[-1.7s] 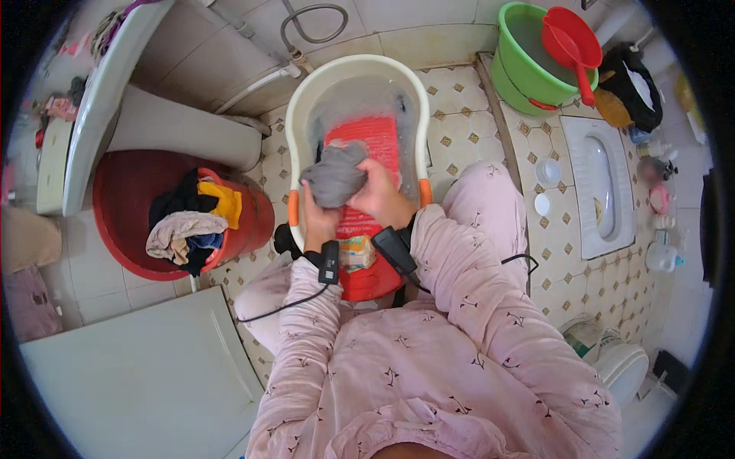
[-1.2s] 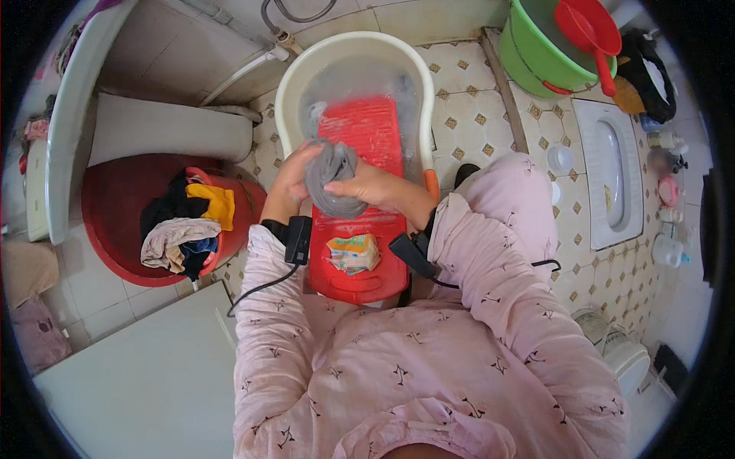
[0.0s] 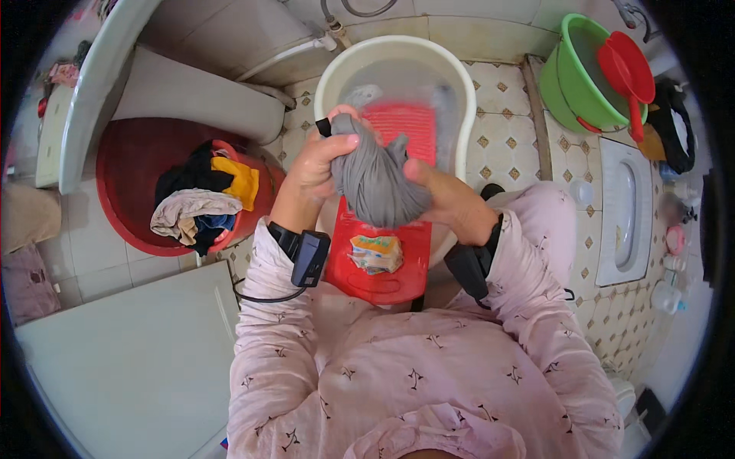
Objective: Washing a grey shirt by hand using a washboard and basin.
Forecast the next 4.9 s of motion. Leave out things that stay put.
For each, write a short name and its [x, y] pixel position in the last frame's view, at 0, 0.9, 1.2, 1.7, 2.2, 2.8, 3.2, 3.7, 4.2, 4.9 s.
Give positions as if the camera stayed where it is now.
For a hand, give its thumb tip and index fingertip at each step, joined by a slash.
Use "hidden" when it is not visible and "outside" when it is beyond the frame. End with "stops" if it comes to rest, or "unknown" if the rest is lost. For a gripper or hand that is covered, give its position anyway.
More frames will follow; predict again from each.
grey shirt: [377, 178] [363, 162] [362, 179] [358, 179] [377, 141] [379, 143] [361, 178] [361, 151] [346, 116] [382, 133]
left hand: [355, 137]/[359, 120] [320, 148]/[331, 137] [293, 164]/[308, 142] [315, 149]/[332, 141] [362, 160]/[353, 127] [311, 134]/[330, 125] [308, 132]/[339, 124] [275, 130]/[304, 117] [214, 150]/[233, 133] [258, 139]/[283, 128]
right hand: [402, 163]/[367, 165] [369, 171]/[377, 140] [393, 143]/[371, 148] [363, 165]/[359, 149] [393, 94]/[380, 89] [423, 84]/[422, 86] [368, 170]/[387, 179] [409, 96]/[390, 111] [533, 30]/[487, 20] [514, 29]/[483, 18]

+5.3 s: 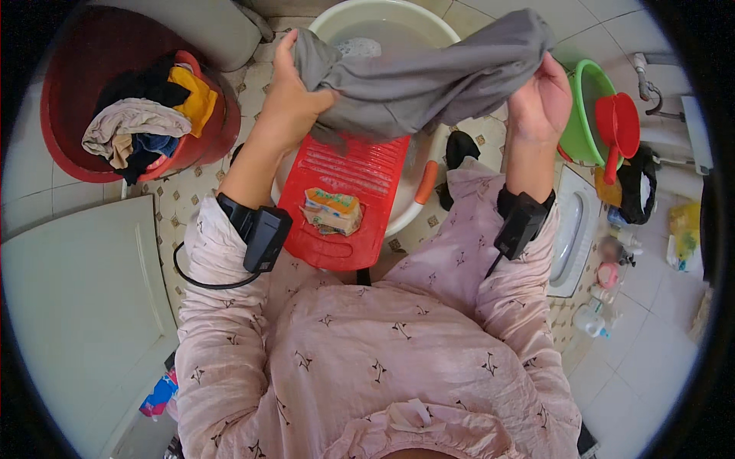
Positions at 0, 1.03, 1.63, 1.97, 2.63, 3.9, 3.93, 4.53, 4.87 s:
grey shirt: [408, 83] [337, 132] [364, 119] [356, 137] [393, 63] [418, 94] [417, 96] [389, 116] [351, 100]
left hand: [339, 86]/[300, 38] [319, 57]/[334, 66] [343, 122]/[363, 134] [331, 142]/[312, 133] [247, 39]/[238, 18] [276, 66]/[320, 71] [283, 66]/[331, 77] [331, 65]/[353, 68] [338, 70]/[361, 71]
right hand: [553, 60]/[543, 35] [338, 94]/[342, 105] [372, 123]/[382, 134] [387, 169]/[414, 159] [499, 75]/[500, 67] [475, 50]/[464, 19] [462, 52]/[452, 20] [343, 107]/[351, 112] [355, 94]/[365, 101]

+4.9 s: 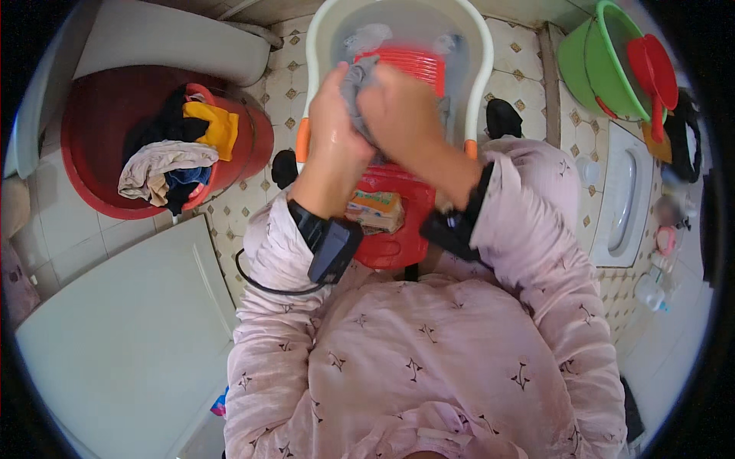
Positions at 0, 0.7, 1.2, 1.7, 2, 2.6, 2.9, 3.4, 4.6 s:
grey shirt: [361, 98] [388, 119] [395, 118] [425, 88] [383, 66] [420, 45] [418, 14] [351, 27] [346, 136]
left hand: [338, 69]/[363, 63] [338, 70]/[369, 68] [351, 62]/[377, 60] [400, 111]/[360, 70] [388, 67]/[357, 47] [418, 41]/[362, 19] [350, 35]/[334, 37] [121, 15]/[160, 4] [170, 43]/[215, 23]
right hand: [361, 92]/[376, 95] [376, 80]/[384, 77] [382, 52]/[391, 50] [453, 14]/[441, 11] outside outside unknown

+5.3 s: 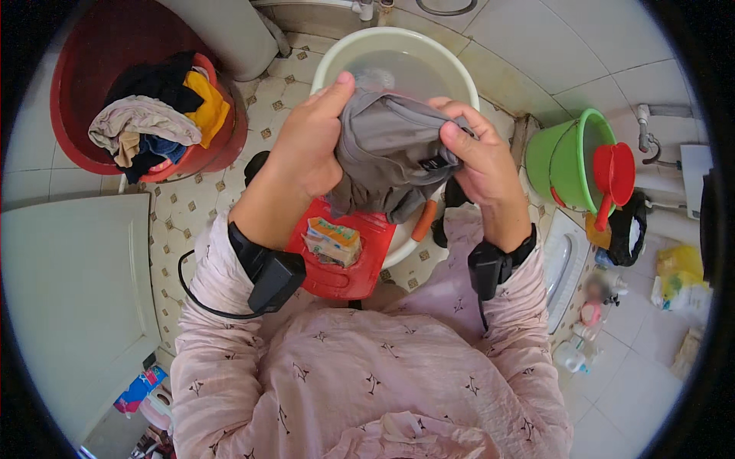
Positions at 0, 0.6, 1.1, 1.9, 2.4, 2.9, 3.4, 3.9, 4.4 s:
grey shirt: [388, 149] [355, 194] [379, 195] [385, 142] [354, 157] [376, 172] [361, 144] [392, 109] [441, 112]
left hand: [343, 73]/[377, 82] [345, 78]/[369, 93] [352, 83]/[379, 92] [345, 68]/[391, 87] [358, 82]/[379, 102] [355, 102]/[378, 108] [331, 44]/[338, 50] [262, 28]/[272, 28] [395, 154]/[375, 77]
right hand: [443, 121]/[430, 109] [350, 118]/[362, 129] [363, 102]/[376, 111] [437, 73]/[415, 77] [362, 130]/[371, 119] [379, 98]/[394, 88] [396, 158]/[404, 119] [518, 84]/[499, 67] outside

